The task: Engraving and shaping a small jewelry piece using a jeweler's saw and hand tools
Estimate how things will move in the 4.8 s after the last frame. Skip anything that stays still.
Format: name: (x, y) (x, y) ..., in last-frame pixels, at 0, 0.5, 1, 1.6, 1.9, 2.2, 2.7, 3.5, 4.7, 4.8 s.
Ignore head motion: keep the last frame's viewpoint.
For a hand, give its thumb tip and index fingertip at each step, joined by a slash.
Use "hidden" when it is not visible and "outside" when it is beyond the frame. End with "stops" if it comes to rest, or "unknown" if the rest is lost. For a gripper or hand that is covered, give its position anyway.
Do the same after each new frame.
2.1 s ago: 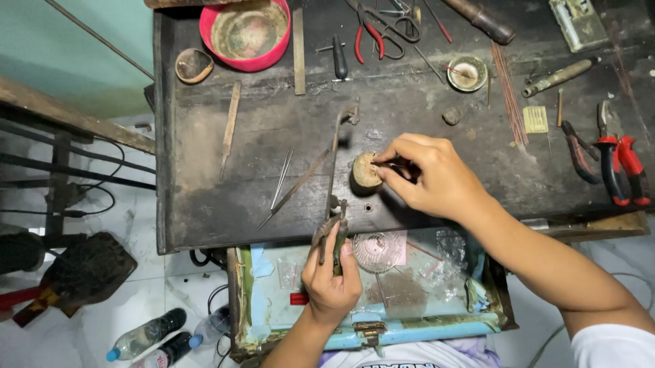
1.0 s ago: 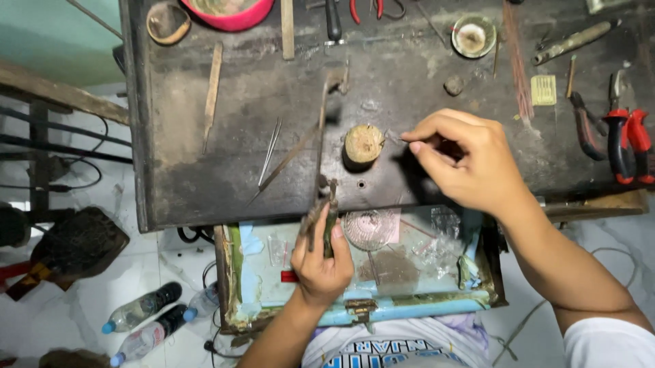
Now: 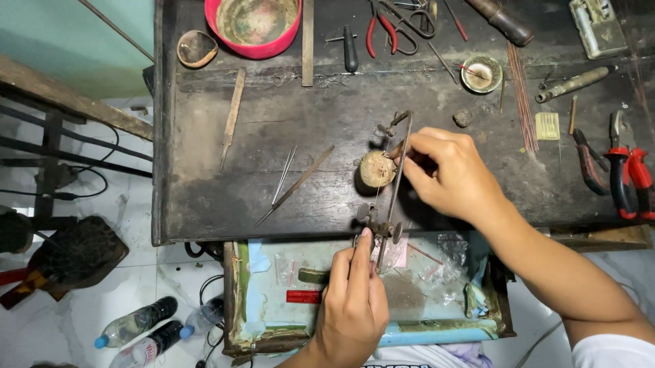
jeweler's saw with green handle: (387, 210) (388, 202) (387, 198) (387, 194) (388, 187) (389, 187) (382, 210) (382, 207) (382, 207) (385, 195)
small metal jewelry piece: (393, 157) (394, 157) (394, 156) (399, 170) stops
left hand: (367, 270)/(367, 232) (369, 265)/(369, 226) (373, 258)/(372, 220) (374, 253)/(372, 217) (374, 243)/(373, 209) (377, 243)/(377, 209) (371, 273)/(369, 231) (371, 264)/(372, 226) (370, 272)/(370, 234) (376, 250)/(376, 214)
right hand: (405, 157)/(424, 167) (404, 158)/(409, 162) (405, 158)/(403, 159) (407, 173)/(404, 174) stops

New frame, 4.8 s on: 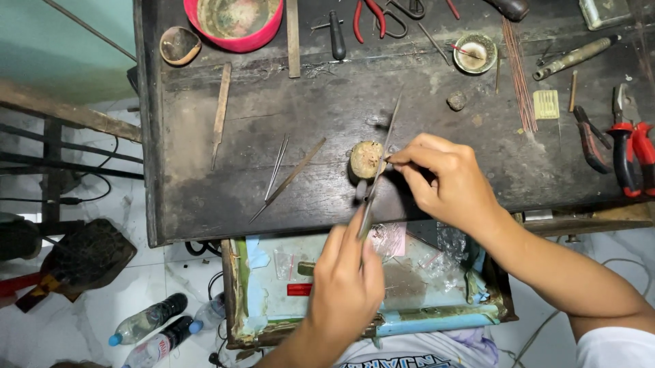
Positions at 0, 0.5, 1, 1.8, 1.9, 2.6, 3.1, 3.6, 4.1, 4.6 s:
jeweler's saw with green handle: (374, 186) (380, 167) (375, 189) (371, 191) (375, 177) (369, 193) (366, 199) (253, 180) stops
small metal jewelry piece: (386, 159) (386, 160) (386, 159) (386, 160) (385, 159) (385, 160) (391, 155) (408, 152) (392, 151) (386, 151)
left hand: (367, 243)/(365, 206) (371, 223)/(368, 187) (366, 253)/(362, 212) (364, 253)/(362, 214) (367, 237)/(365, 201) (363, 255)/(361, 218) (359, 266)/(360, 234) (271, 228)/(251, 201) (313, 303)/(300, 250) (317, 150)/(316, 125)
right hand: (399, 163)/(392, 163) (399, 163)/(392, 163) (398, 162)/(393, 161) (397, 164)/(391, 162) (397, 163)/(390, 163) (397, 164)/(391, 163) (404, 160)/(398, 158) (428, 155)/(413, 153) (404, 155)/(399, 149) (395, 155)/(389, 150)

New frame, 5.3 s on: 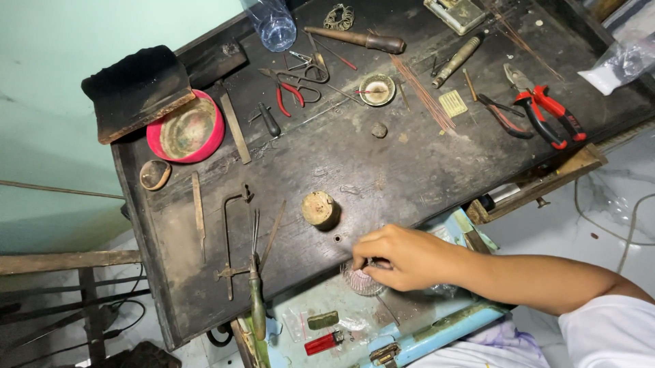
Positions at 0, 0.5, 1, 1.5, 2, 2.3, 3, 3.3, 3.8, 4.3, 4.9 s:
jeweler's saw with green handle: (241, 259) (241, 259) (241, 259) (241, 259) (241, 259) (241, 259) (238, 265) (237, 268) (298, 274) (328, 241) (332, 236)
small metal jewelry piece: (357, 268) (358, 266) (353, 221) (350, 218) (348, 219) (349, 222) (330, 203) (312, 202) stops
left hand: (320, 238)/(316, 221) (342, 251)/(338, 237) (483, 346)/(457, 310) (347, 344)/(334, 316) (147, 280)/(190, 262) (156, 312)/(191, 293) (250, 308)/(244, 306) (231, 304)/(242, 287) (320, 323)/(304, 295) (327, 300)/(309, 270) (331, 298)/(312, 264)
right hand: (366, 269)/(361, 270) (369, 267)/(365, 268) (362, 225)/(357, 225) (362, 216)/(357, 216) (359, 223)/(355, 221) (360, 222)/(354, 222) (343, 200)/(337, 203) (322, 200)/(318, 202) (319, 200)/(317, 200) (322, 200)/(322, 201) (321, 198)/(323, 200)

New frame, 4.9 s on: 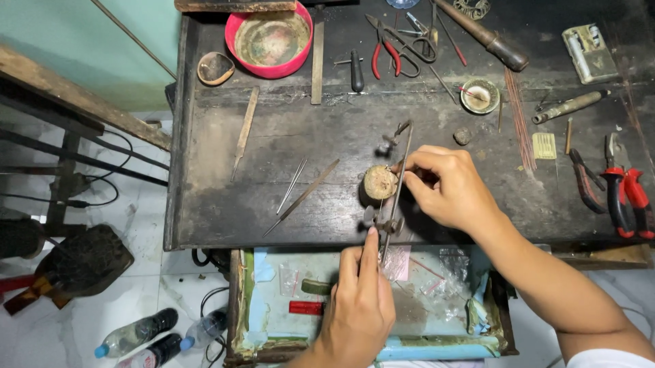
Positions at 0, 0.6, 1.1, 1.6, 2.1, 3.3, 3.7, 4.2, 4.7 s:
jeweler's saw with green handle: (387, 213) (369, 219) (385, 204) (388, 202) (384, 212) (380, 220) (380, 219) (389, 194) (388, 197)
small metal jewelry piece: (396, 171) (398, 178) (401, 182) stops
left hand: (378, 272)/(375, 232) (366, 281)/(359, 243) (375, 258)/(374, 223) (379, 256)/(378, 221) (376, 266)/(375, 228) (375, 277)/(377, 237) (377, 275)/(380, 237) (385, 247)/(386, 210) (383, 252)/(384, 216)
right hand: (405, 172)/(405, 175) (405, 178)/(402, 179) (409, 187)/(405, 187) stops

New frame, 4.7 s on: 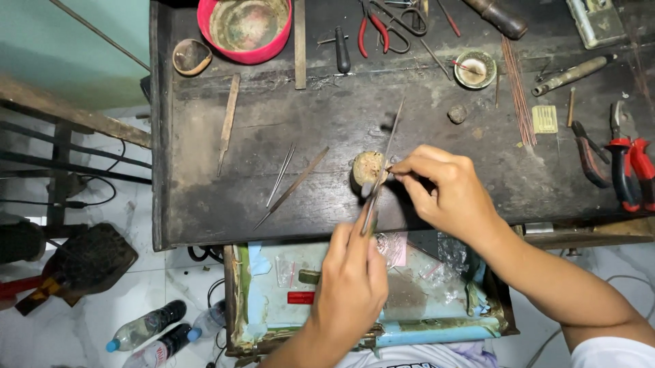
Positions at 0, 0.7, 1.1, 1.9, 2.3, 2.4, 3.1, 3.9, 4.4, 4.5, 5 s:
jeweler's saw with green handle: (378, 184) (380, 178) (378, 182) (372, 198) (357, 207) (337, 198) (299, 201) (310, 210) (367, 213) (383, 220) (378, 203)
small metal jewelry piece: (389, 171) (389, 170) (389, 171) (390, 170) (404, 157) (411, 144) (382, 128) (395, 229) (399, 163) (390, 160) (385, 154)
left hand: (372, 244)/(373, 206) (373, 240)/(371, 200) (374, 241)/(374, 206) (371, 255)/(373, 218) (357, 269)/(358, 262) (342, 257)/(336, 233) (328, 249)/(311, 227) (331, 254)/(321, 234) (361, 277)/(350, 250) (360, 277)/(361, 246) (358, 263)/(360, 227)
right hand: (399, 173)/(394, 174) (399, 174)/(394, 174) (400, 174)/(394, 173) (401, 174)/(394, 173) (414, 161)/(410, 161) (422, 148)/(416, 149) (387, 129)/(384, 131) (404, 233)/(402, 232) (421, 167)/(410, 168) (408, 161)/(404, 167) (395, 156)/(398, 159)

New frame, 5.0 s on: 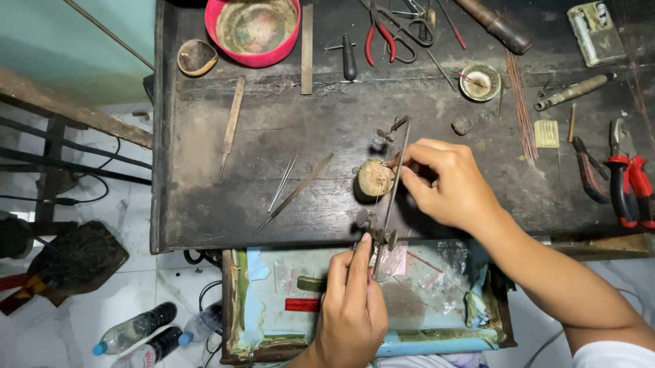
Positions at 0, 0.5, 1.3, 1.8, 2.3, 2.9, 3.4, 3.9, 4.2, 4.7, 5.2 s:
jeweler's saw with green handle: (385, 215) (387, 205) (382, 202) (386, 194) (388, 194) (386, 198) (390, 188) (384, 201) (390, 187) (388, 190) (381, 214)
small metal jewelry piece: (392, 165) (393, 164) (395, 180) stops
left hand: (363, 275)/(367, 238) (373, 269)/(371, 229) (369, 262)/(366, 226) (372, 249)/(371, 217) (376, 246)/(376, 213) (378, 251)/(375, 216) (378, 244)/(376, 209) (374, 258)/(374, 223) (379, 241)/(378, 206) (377, 246)/(376, 210) (372, 275)/(370, 236)
right hand: (402, 167)/(405, 171) (401, 166)/(406, 173) (407, 184)/(403, 183) stops

